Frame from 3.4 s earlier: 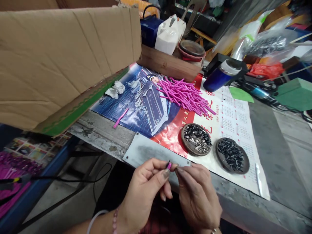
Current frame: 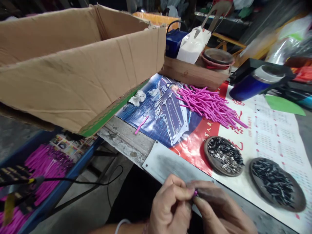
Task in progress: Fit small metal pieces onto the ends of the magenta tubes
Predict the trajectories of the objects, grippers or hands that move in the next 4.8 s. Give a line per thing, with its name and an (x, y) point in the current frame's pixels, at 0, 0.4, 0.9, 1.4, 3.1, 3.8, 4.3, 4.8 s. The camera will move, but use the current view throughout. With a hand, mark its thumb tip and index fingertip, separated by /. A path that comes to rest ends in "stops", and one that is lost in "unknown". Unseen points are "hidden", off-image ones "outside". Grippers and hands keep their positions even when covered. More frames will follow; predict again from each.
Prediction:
magenta tube: (195, 194) (197, 190) (195, 191) (191, 190) hidden hidden (199, 214) (202, 221)
left hand: (189, 196)/(199, 205) (192, 195)/(198, 205) (187, 196)/(196, 200) (184, 194)/(193, 203) (170, 169)/(179, 176) (197, 208)/(204, 213) (190, 216)/(198, 223) (190, 218)/(197, 228)

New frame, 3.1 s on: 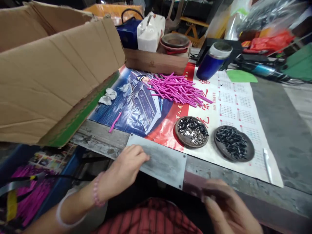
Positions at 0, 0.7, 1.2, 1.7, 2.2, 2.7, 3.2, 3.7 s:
magenta tube: hidden hidden (165, 186) (168, 190) (172, 195) (171, 197) (174, 201) (174, 205)
left hand: (143, 157)/(153, 161) (164, 183)/(169, 186) (159, 192)/(164, 195) (159, 193)/(163, 199) (162, 200)/(171, 198) (163, 199)/(168, 202) (167, 201)/(173, 208) (169, 206)/(173, 216)
right hand: (201, 193)/(200, 192) (170, 178)/(166, 188) (164, 189)/(164, 196) (166, 188)/(162, 198) (175, 192)/(174, 203) (177, 192)/(175, 199) (181, 188)/(182, 203) (179, 192)/(181, 210)

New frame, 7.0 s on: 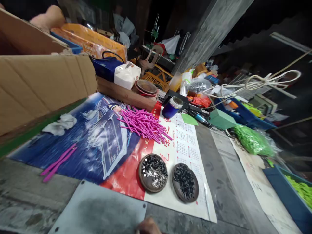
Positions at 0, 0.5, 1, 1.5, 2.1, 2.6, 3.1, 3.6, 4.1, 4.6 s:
magenta tube: hidden hidden hidden (126, 225) outside outside outside outside outside outside
small metal piece: hidden hidden hidden hidden hidden hidden hidden hidden (154, 182) outside

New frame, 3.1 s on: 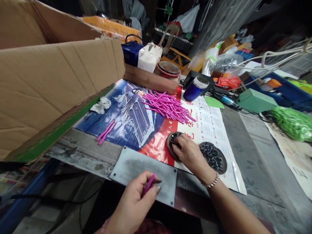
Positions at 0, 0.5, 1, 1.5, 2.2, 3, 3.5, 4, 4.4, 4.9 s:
magenta tube: (149, 185) (150, 185) (152, 187) (165, 200) hidden hidden (163, 200) (165, 199) (164, 188) (145, 178)
small metal piece: hidden hidden (182, 148) (170, 203) hidden hidden hidden hidden hidden hidden
left hand: (158, 186)/(159, 184) (159, 187)/(160, 186) (161, 187)/(162, 187) (164, 200)/(164, 206) (160, 199)/(156, 213) (162, 204)/(167, 200) (160, 199)/(166, 205) (161, 199)/(167, 204) (163, 186)/(165, 187) (145, 178)/(144, 179)
right hand: (174, 144)/(173, 147) (172, 144)/(172, 148) (180, 148)/(181, 152) (170, 191)/(176, 194) (166, 203)/(168, 215) (166, 196)/(175, 208) (183, 161)/(182, 157) (180, 160)/(181, 160) (175, 181)/(173, 185) (157, 233)/outside

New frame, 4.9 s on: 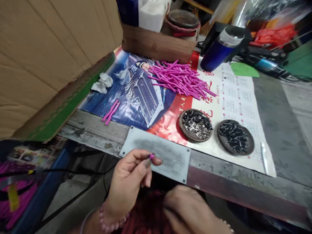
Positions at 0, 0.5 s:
magenta tube: (151, 158) (130, 198)
left hand: (151, 158)/(151, 158) (133, 203)/(132, 193)
right hand: (166, 206)/(160, 213) (148, 196)/(149, 188)

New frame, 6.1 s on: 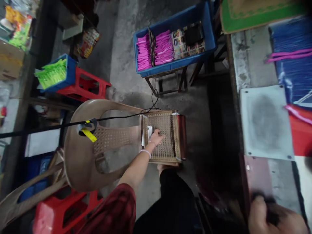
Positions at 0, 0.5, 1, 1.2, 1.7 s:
left hand: (164, 135)/(162, 133) (161, 134)/(159, 133) (148, 138)/(143, 137) (139, 139)/(133, 137) (134, 137)/(129, 137)

